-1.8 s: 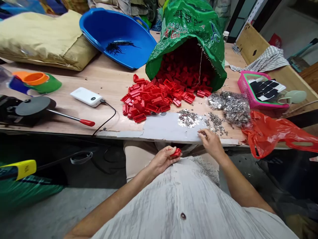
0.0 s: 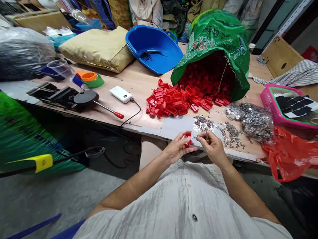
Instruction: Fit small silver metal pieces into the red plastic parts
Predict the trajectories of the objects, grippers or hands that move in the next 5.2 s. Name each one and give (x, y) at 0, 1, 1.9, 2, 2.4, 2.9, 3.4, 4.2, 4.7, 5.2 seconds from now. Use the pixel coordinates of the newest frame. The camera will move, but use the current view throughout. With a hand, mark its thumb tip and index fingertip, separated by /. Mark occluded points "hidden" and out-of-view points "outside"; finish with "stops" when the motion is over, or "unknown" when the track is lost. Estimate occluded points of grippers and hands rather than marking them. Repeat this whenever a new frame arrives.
red plastic part: (188, 138) (190, 142) (191, 144) (191, 145) (193, 151) (192, 146) (188, 141) (192, 138) (193, 139) (187, 136)
small yellow-handled screwdriver: hidden (201, 144) (208, 144) (207, 144) (205, 147) (205, 148) (205, 146) (203, 143) (201, 142) (199, 141)
left hand: (191, 138)/(191, 133) (194, 148)/(191, 139) (194, 149)/(194, 139) (195, 150)/(196, 140) (196, 155)/(199, 147) (193, 152)/(192, 143) (191, 145)/(189, 137) (193, 140)/(193, 129) (194, 143)/(195, 132) (190, 141)/(192, 134)
right hand: (198, 138)/(198, 139) (198, 144)/(196, 145) (199, 142)/(199, 142) (197, 144)/(199, 144) (197, 149)/(200, 148) (199, 149)/(199, 146) (208, 131)/(209, 132) (201, 144)/(196, 143) (201, 146)/(198, 139) (197, 142)/(194, 140)

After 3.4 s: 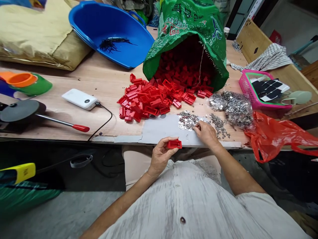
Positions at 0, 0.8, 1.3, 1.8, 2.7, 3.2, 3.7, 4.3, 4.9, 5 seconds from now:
red plastic part: (174, 144) (177, 141) (178, 143) (173, 138) (173, 138) (174, 145) (175, 147) (174, 152) hidden hidden
small yellow-handled screwdriver: (192, 147) (190, 144) (188, 142) (186, 140) (182, 140) hidden hidden hidden hidden hidden
left hand: (177, 149)/(174, 140) (178, 144)/(177, 130) (180, 147)/(179, 134) (177, 143)/(178, 134) (177, 143)/(179, 136) (172, 140)/(169, 145) (173, 140)/(172, 148) (178, 152)/(176, 151) (175, 154)/(176, 151) (175, 153)/(176, 150)
right hand: (194, 128)/(195, 128) (188, 145)/(182, 146) (187, 148)/(184, 140) (184, 142)/(181, 141) (182, 141)/(180, 142) (181, 150)/(174, 141) (183, 147)/(175, 144) (171, 120)/(170, 114) (160, 112)/(157, 108) (161, 117)/(158, 113)

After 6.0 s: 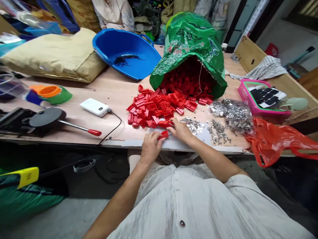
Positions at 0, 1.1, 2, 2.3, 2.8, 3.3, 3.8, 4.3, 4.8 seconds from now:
red plastic part: (163, 135) (172, 143) (176, 148) (179, 150) (181, 156) (180, 156) (176, 151) (176, 147) (178, 143)
small yellow-handled screwdriver: hidden hidden hidden (194, 143) (193, 151) (193, 152) hidden hidden hidden
left hand: (164, 138)/(163, 137) (176, 147)/(170, 140) (180, 149)/(178, 145) (183, 152)/(181, 148) (186, 158)/(184, 154) (182, 163)/(176, 153) (178, 155)/(174, 145) (178, 151)/(175, 141) (179, 146)/(176, 134)
right hand: (168, 128)/(170, 121) (207, 120)/(206, 121) (184, 144)/(180, 146) (185, 146)/(187, 144) (185, 154)/(189, 151) (187, 158)/(185, 153) (192, 132)/(190, 132) (193, 130)/(190, 129) (195, 129)/(192, 129)

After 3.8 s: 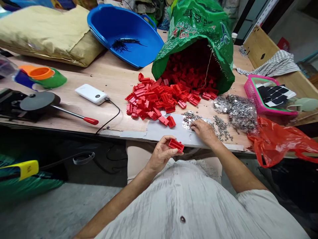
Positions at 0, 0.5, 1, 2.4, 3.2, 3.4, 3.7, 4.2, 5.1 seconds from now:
red plastic part: (176, 145) (176, 141) (178, 138) (176, 136) (176, 136) (176, 136) (174, 135) (178, 141) hidden
small yellow-handled screwdriver: hidden hidden hidden (192, 134) (186, 139) (184, 139) (186, 138) hidden hidden
left hand: (178, 150)/(174, 140) (178, 146)/(175, 136) (179, 141)/(177, 128) (183, 142)/(180, 132) (182, 142)/(183, 134) (181, 141)/(183, 135) (182, 141)/(180, 134) (175, 133)/(177, 137) (180, 150)/(177, 143)
right hand: (193, 127)/(191, 127) (194, 125)/(191, 124) (196, 124)/(193, 124) (191, 138)/(186, 131) (186, 140)/(182, 140) (185, 140)/(182, 140) (186, 139)/(183, 139) (183, 144)/(177, 136) (190, 133)/(188, 127)

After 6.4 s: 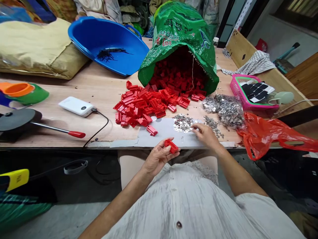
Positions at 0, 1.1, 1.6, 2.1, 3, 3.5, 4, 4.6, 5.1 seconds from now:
red plastic part: (171, 146) (173, 146) (174, 147) (173, 147) (174, 148) (176, 154) (170, 148) (169, 147) (169, 143)
left hand: (172, 148)/(173, 139) (171, 149)/(173, 138) (172, 150)/(174, 140) (170, 151)/(172, 139) (178, 153)/(178, 144) (177, 159)/(178, 151) (169, 152)/(169, 142) (169, 150)/(168, 141) (168, 145)/(166, 133)
right hand: (192, 130)/(190, 128) (184, 137)/(182, 137) (179, 145)/(175, 146) (181, 141)/(177, 142) (177, 146)/(183, 144) (180, 156)/(181, 148) (187, 128)/(185, 128) (182, 129)/(183, 130) (183, 131)/(180, 130)

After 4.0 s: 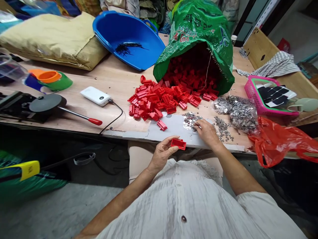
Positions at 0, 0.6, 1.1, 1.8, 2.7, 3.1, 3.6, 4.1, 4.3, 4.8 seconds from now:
red plastic part: (178, 143) (177, 142) (177, 138) (179, 139) (177, 138) (177, 138) (177, 138) (178, 142) (179, 143) (177, 154)
left hand: (178, 147)/(178, 138) (178, 145)/(178, 136) (178, 141)/(176, 129) (180, 140)/(180, 128) (182, 142)/(183, 134) (182, 142)/(184, 135) (183, 142)/(181, 135) (177, 135)/(177, 139) (176, 135)/(177, 141) (181, 150)/(178, 152)
right hand: (197, 126)/(194, 126) (191, 126)/(191, 127) (192, 128)/(190, 128) (189, 143)/(182, 146) (188, 142)/(185, 141) (188, 142)/(184, 142) (188, 141)/(185, 140) (184, 146)/(178, 138) (185, 143)/(178, 140) (209, 130)/(207, 128)

